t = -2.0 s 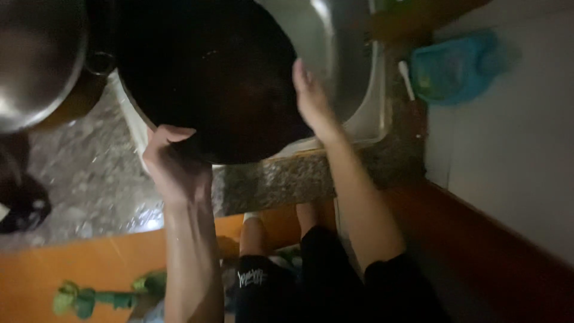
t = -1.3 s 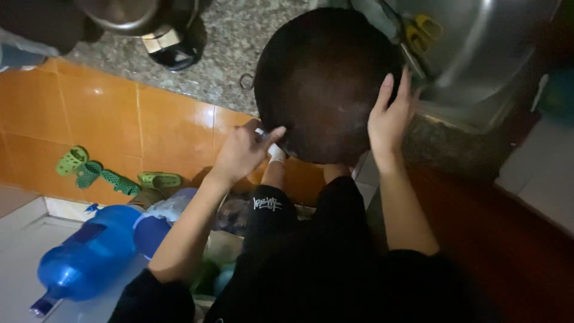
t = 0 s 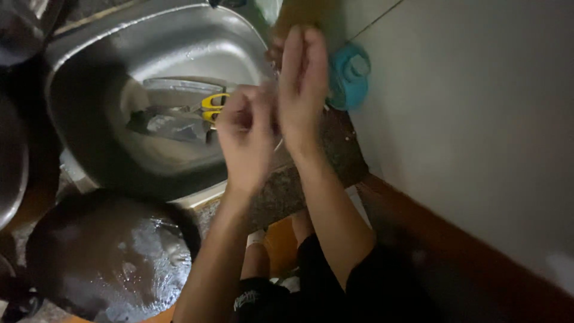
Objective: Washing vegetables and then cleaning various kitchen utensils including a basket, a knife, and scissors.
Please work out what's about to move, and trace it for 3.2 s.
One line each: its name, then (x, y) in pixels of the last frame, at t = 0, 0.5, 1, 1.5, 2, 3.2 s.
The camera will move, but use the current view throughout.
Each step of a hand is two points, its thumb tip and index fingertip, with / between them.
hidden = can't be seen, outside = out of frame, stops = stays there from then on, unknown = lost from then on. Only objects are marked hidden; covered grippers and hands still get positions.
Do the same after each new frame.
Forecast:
brown mesh scrubbing cloth: (300, 18) (334, 102) (359, 63) (212, 130) (207, 138) (190, 112)
left hand: (267, 94)/(272, 104) (266, 85)/(289, 56) (284, 77)/(311, 61) (161, 115)/(187, 92) (156, 119)/(175, 109) (136, 117)/(146, 96)
right hand: (286, 52)/(285, 43) (318, 112)/(329, 98) (319, 70)/(342, 46) (219, 128)/(215, 106) unknown

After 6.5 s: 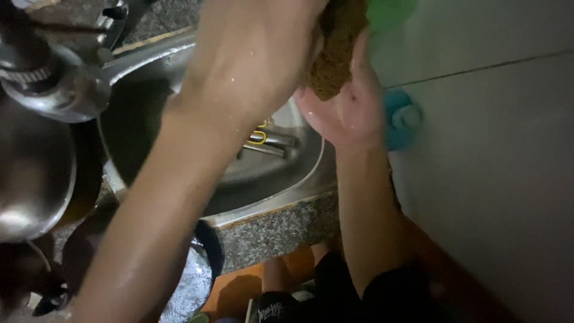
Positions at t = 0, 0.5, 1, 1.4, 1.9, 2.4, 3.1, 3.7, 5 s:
brown mesh scrubbing cloth: (336, 47) (284, 139) (283, 171) (284, 142) (302, 158) (309, 153) (304, 184) (309, 172) (281, 148)
broad steel kitchen knife: (256, 148) (256, 148) (256, 148) (256, 148) (224, 172) (236, 196) (172, 288) (171, 264) (143, 318)
right hand: (363, 40)/(326, 36) (289, 148)/(283, 114) (299, 137)/(276, 155) (293, 136)/(288, 137) (303, 140)/(292, 133) (314, 126)/(306, 147) (305, 172)/(294, 172) (310, 156)/(300, 160) (278, 120)/(257, 122)

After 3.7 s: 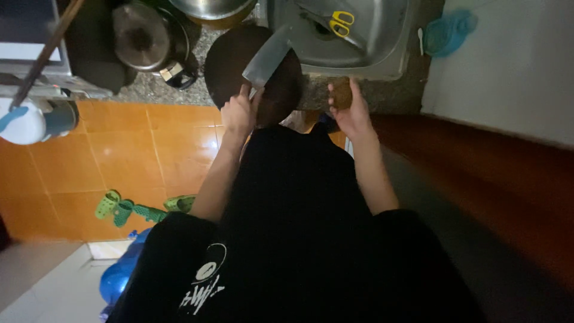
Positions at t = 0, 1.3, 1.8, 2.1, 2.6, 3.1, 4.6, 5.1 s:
brown mesh scrubbing cloth: (342, 93) (344, 52) (312, 42) (302, 42) (274, 71) (311, 42) hidden (273, 26)
broad steel kitchen knife: (266, 61) (281, 59) (276, 69) (276, 70) (295, 43) (259, 59) (239, 76) (238, 74)
left hand: (262, 90)/(249, 88) (283, 101)/(276, 91) (287, 95)/(278, 93) (289, 93)/(280, 87) (285, 97)/(276, 86) (265, 102)/(252, 94) (252, 115)/(249, 116) (252, 123)/(249, 116)
right hand: (352, 78)/(339, 81) (361, 22)/(337, 21) (313, 7)/(322, 35) (305, 2)/(311, 32) (270, 70)/(272, 44) (308, 28)/(311, 14) (251, 69)/(247, 55) (275, 16)/(275, 6)

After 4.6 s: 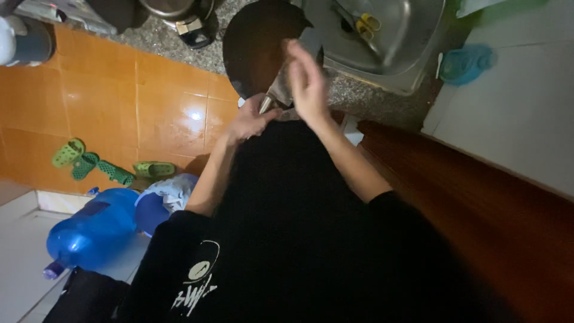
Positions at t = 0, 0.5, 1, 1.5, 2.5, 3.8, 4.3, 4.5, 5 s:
brown mesh scrubbing cloth: hidden (324, 25) (350, 59) (316, 47) (311, 49) (290, 74) (355, 35) (347, 48) (339, 44)
broad steel kitchen knife: (289, 72) (294, 73) (293, 65) (296, 82) (300, 75) (316, 54) (300, 78) (304, 67) (302, 73)
left hand: (280, 110)/(275, 109) (280, 120)/(278, 111) (283, 110)/(272, 111) (295, 108)/(286, 111) (297, 103)/(296, 95) (295, 107)/(286, 112) (279, 112)/(275, 117) (286, 103)/(277, 94) (277, 107)/(274, 91)
right hand: (296, 65)/(294, 49) (330, 16)/(332, 4) (358, 38)/(343, 31) (335, 5)/(324, 45) (314, 13)/(320, 47) (283, 74)/(287, 45) (362, 20)/(352, 17) (350, 40)/(347, 28) (336, 39)/(349, 19)

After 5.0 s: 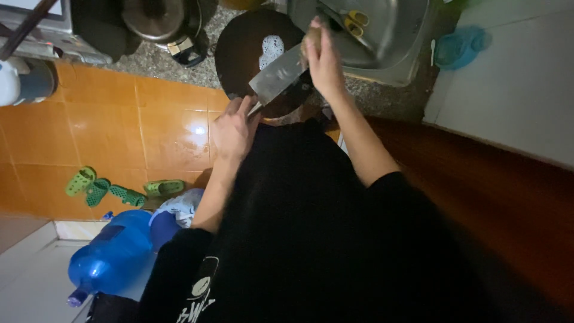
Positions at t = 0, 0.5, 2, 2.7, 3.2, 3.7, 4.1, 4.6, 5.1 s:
brown mesh scrubbing cloth: (312, 42) (259, 78) (267, 95) (294, 82) (305, 84) (308, 89) (322, 96) (370, 46) (361, 48)
broad steel kitchen knife: (278, 76) (277, 45) (219, 74) (220, 54) (211, 44) (265, 26) (258, 32) (254, 42) (254, 42)
yellow-handled scissors: (351, 21) (351, 21) (351, 21) (351, 21) (351, 21) (351, 21) (351, 21) (351, 21) (324, 33)
left hand: (259, 114)/(253, 99) (276, 116)/(269, 106) (253, 81)/(267, 93) (251, 73)/(261, 75) (233, 63)/(238, 66) (250, 51)/(241, 53) (238, 52)/(230, 43) (328, 72)/(331, 57) (332, 52)/(333, 28)
right hand: (308, 38)/(318, 16) (265, 81)/(264, 53) (274, 99)/(267, 79) (286, 63)/(290, 85) (294, 75)/(297, 82) (300, 81)/(308, 88) (314, 84)/(323, 88) (361, 44)/(369, 41) (358, 44)/(367, 43)

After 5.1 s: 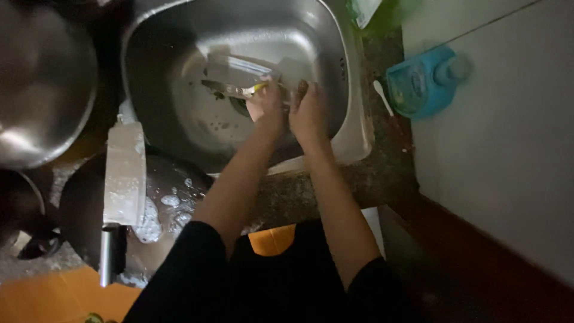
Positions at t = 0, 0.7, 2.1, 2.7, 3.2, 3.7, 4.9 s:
brown mesh scrubbing cloth: (301, 93) (270, 201) (171, 262) (147, 229) (188, 199) (218, 186) (212, 189)
yellow-handled scissors: (251, 91) (234, 181) (121, 266) (110, 255) (137, 237) (117, 251) (147, 239)
left hand: (275, 102)/(266, 75) (226, 215)/(210, 210) (115, 261)/(131, 239) (111, 251)/(116, 231) (132, 247)/(134, 229) (116, 249)/(143, 240) (109, 267)/(126, 250)
right hand: (295, 92)/(307, 84) (251, 182)/(250, 171) (140, 265)/(132, 242) (127, 248)/(132, 223) (163, 208)/(180, 177) (207, 193)/(213, 165) (214, 199)/(218, 172)

